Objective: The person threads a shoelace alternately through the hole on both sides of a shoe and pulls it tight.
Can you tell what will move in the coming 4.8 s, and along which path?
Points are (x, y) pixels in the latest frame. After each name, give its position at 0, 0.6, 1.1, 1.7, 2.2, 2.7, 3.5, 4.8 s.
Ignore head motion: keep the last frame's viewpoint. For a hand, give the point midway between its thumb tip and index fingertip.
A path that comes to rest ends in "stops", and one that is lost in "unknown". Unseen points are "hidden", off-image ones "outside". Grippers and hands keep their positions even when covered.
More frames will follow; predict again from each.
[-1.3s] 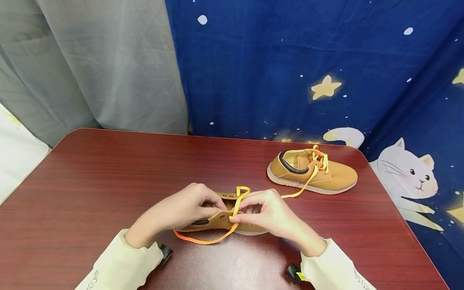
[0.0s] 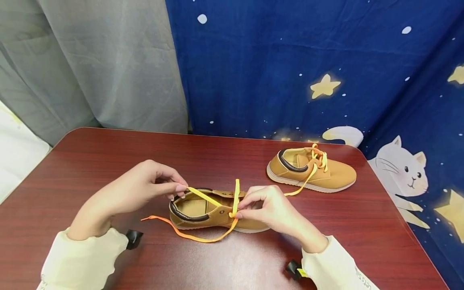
yellow-orange shoelace: (232, 209) (231, 209) (228, 208) (226, 209) (225, 209) (229, 209) (228, 216) (223, 194)
left hand: (180, 192) (161, 179) (143, 160) (135, 160) (165, 169) (178, 186) (175, 188) (182, 180)
right hand: (231, 215) (231, 216) (231, 215) (228, 216) (227, 220) (229, 230) (210, 259) (206, 175)

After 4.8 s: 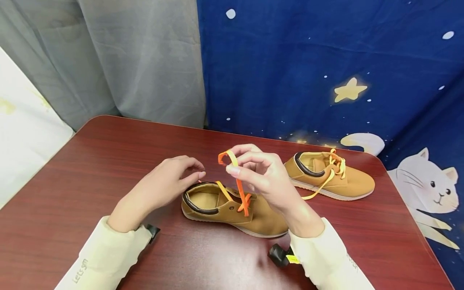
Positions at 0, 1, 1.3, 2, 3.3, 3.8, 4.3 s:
yellow-orange shoelace: (241, 193) (244, 191) (246, 191) (262, 192) stops
left hand: (198, 175) (222, 188) (221, 188) (229, 193) stops
right hand: (225, 173) (233, 158) (229, 168) (237, 162) (239, 163) (244, 163) (247, 163)

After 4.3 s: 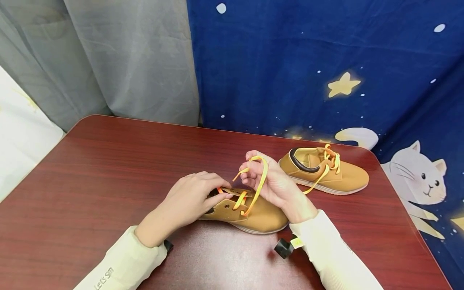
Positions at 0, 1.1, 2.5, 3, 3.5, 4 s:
yellow-orange shoelace: (259, 192) (274, 196) (276, 198) (276, 201) stops
right hand: (242, 161) (240, 174) (238, 174) (237, 179) (233, 181) (231, 188)

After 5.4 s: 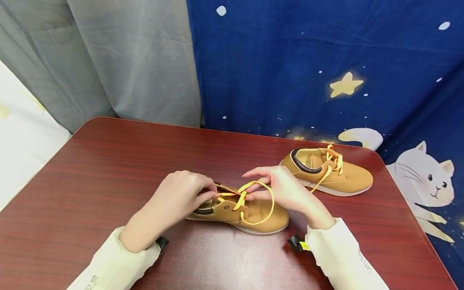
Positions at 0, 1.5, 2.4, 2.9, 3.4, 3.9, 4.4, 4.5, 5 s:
yellow-orange shoelace: (246, 193) (215, 201) (216, 201) (216, 201) (216, 201) (217, 201) (217, 194) (217, 194) (221, 182)
left hand: (210, 196) (132, 229) (151, 260) (177, 254) (183, 268) (201, 248) (198, 205) (201, 197) (221, 189)
right hand: (240, 189) (241, 193) (241, 194) (240, 194) (239, 195) (240, 196) (236, 196) (233, 196) (225, 210)

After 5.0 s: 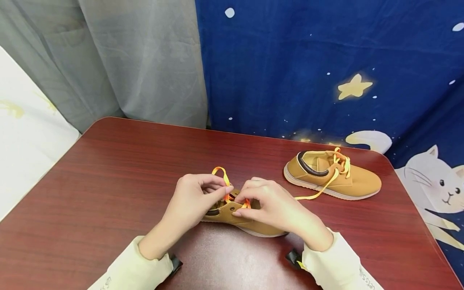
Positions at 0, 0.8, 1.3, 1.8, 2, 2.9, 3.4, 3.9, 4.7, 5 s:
yellow-orange shoelace: (227, 184) (231, 190) (231, 192) (232, 192) (231, 193) (229, 203) (227, 205) (227, 211) stops
left hand: (226, 191) (228, 203) (224, 202) (231, 211) (230, 216) (218, 200) (199, 201) (176, 231) (186, 289) (200, 280)
right hand: (230, 212) (229, 215) (232, 213) (233, 211) (232, 212) (232, 212) (232, 212) (233, 212) (236, 194) (234, 196)

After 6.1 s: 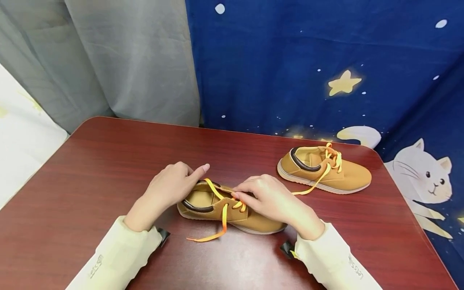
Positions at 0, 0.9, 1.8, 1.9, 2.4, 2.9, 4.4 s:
yellow-orange shoelace: (225, 206) (221, 201) (224, 196) (224, 197) (226, 203) stops
left hand: (195, 179) (208, 179) (196, 144) (198, 144) (224, 185) (220, 198) (220, 187)
right hand: (228, 196) (228, 197) (228, 198) (229, 196) (231, 191) (231, 188) (229, 182)

